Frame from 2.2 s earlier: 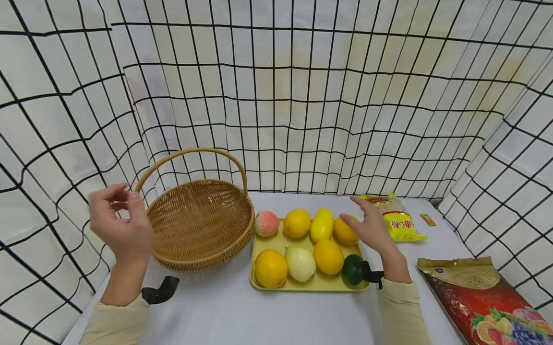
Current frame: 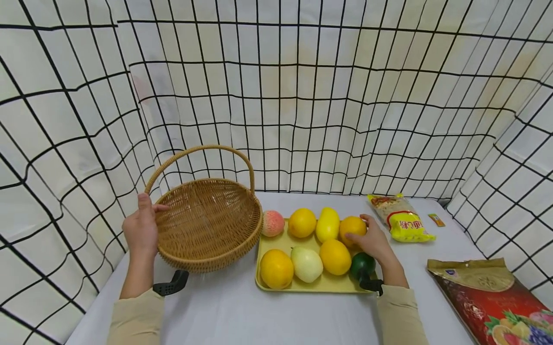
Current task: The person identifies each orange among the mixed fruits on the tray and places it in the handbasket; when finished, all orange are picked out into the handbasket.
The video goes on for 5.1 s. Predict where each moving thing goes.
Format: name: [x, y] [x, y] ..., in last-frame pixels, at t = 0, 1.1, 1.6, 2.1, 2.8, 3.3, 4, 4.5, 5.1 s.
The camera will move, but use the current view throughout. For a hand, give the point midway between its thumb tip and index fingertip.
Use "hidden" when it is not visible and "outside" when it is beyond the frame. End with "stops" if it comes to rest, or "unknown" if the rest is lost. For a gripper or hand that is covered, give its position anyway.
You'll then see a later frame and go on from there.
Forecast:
orange: [353, 231] [341, 211] [323, 210] [293, 214] [265, 216] [245, 217] [231, 228] [230, 235] [203, 235]
right hand: [342, 224] [331, 206] [312, 204] [285, 208] [258, 211] [238, 211] [221, 224] [220, 231] [229, 223]

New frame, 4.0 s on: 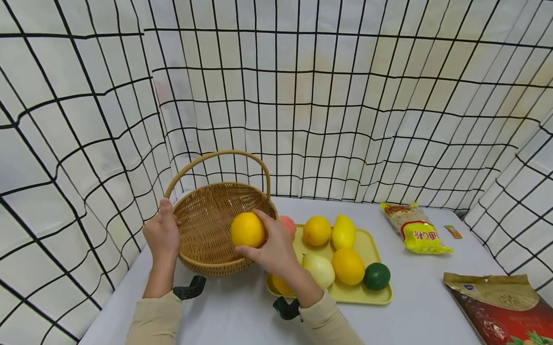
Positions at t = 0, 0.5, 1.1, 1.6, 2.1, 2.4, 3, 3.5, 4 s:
orange: [248, 231] [247, 238] [221, 239] stops
right hand: [235, 227] [234, 234] [243, 226] [275, 215] [294, 215] [281, 230] [271, 258] [270, 270] [269, 273]

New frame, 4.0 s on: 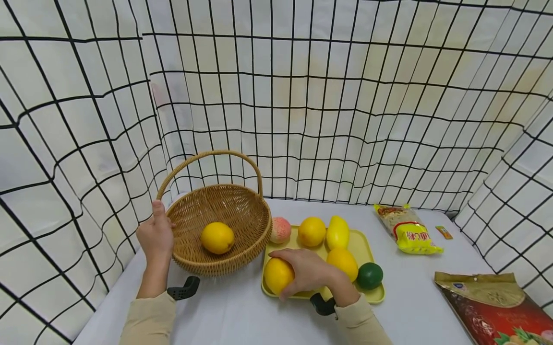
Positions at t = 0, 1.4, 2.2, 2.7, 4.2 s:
orange: [279, 275] [303, 229] [303, 219] [288, 219] [252, 228]
right hand: [264, 273] [288, 223] [292, 213] [278, 212] [241, 222]

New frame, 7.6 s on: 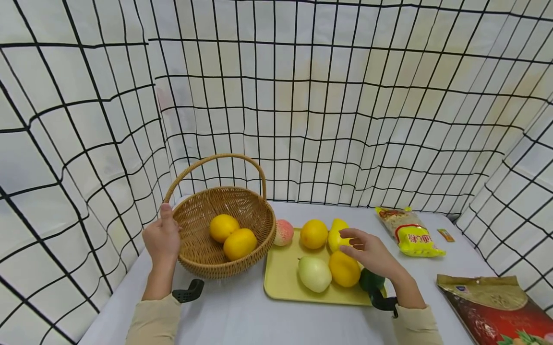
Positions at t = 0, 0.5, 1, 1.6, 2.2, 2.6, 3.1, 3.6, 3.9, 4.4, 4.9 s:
orange: [345, 268] [345, 268] [344, 268] [343, 268] [343, 268] [344, 256] [344, 245] [336, 235] [330, 233] [317, 234] [302, 225]
right hand: [329, 241] [334, 254] [330, 261] [326, 264] [325, 263] [328, 252] [328, 240] [323, 229] [318, 228] [303, 227] [286, 221]

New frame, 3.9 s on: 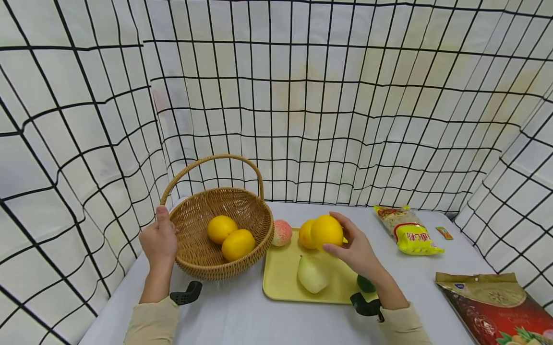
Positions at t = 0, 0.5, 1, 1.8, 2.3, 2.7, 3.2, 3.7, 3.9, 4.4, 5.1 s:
orange: [327, 233] [313, 233] [298, 226] [279, 224] [268, 228] [261, 229] [252, 236] [205, 238] stops
right hand: [316, 228] [300, 227] [284, 221] [265, 220] [257, 223] [247, 225] [239, 232] [239, 238] [246, 232] [288, 218] [307, 220]

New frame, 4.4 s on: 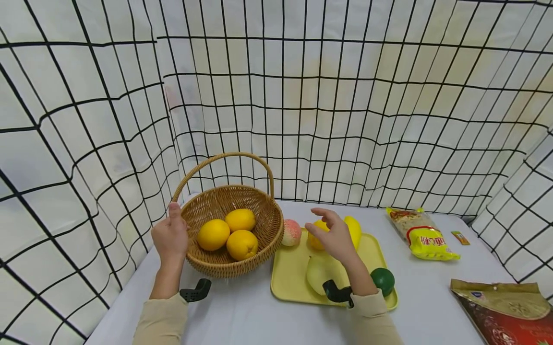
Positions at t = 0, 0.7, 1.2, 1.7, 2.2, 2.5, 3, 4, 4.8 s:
orange: [317, 237] [317, 237] [321, 236] [321, 238] [320, 240] [320, 241] [318, 243] [319, 226] [284, 227]
right hand: [298, 218] [317, 220] [310, 227] [310, 230] [312, 231] [310, 233] [307, 237] [305, 221] [271, 221]

